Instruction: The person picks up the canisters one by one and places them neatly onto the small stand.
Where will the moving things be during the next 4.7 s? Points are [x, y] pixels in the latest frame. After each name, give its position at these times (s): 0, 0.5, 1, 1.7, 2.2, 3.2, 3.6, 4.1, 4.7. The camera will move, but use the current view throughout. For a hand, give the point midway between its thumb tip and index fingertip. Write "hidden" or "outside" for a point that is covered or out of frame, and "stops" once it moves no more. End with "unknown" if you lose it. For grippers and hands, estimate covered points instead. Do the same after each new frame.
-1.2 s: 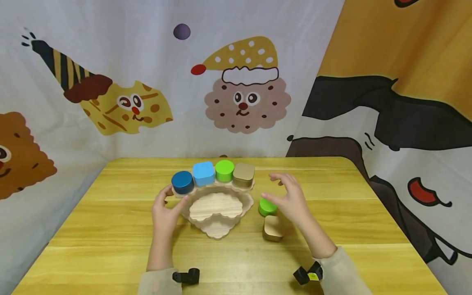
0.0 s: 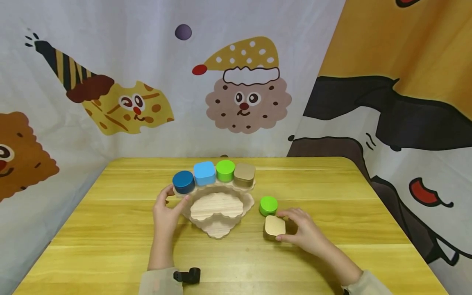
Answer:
gold square canister: [275, 227] [275, 227] [272, 225] [257, 214] [241, 208] [210, 201] [204, 202] [202, 204] [200, 206]
right hand: [278, 228] [278, 229] [275, 228] [260, 217] [243, 210] [210, 202] [206, 203] [203, 205] [202, 206]

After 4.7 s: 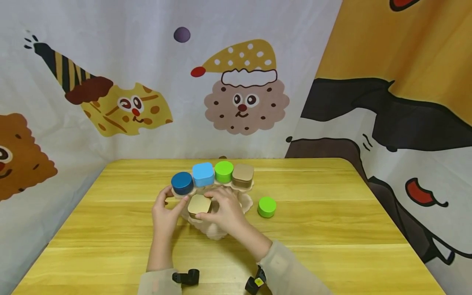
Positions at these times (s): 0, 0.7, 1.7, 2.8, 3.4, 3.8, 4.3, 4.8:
green round canister: [267, 207] [267, 207] [267, 207] [266, 206] [264, 205] [260, 205] [247, 204] [235, 202]
right hand: [200, 207] [226, 213] [268, 205] [267, 206] [264, 205] [260, 206] [247, 205] [235, 202]

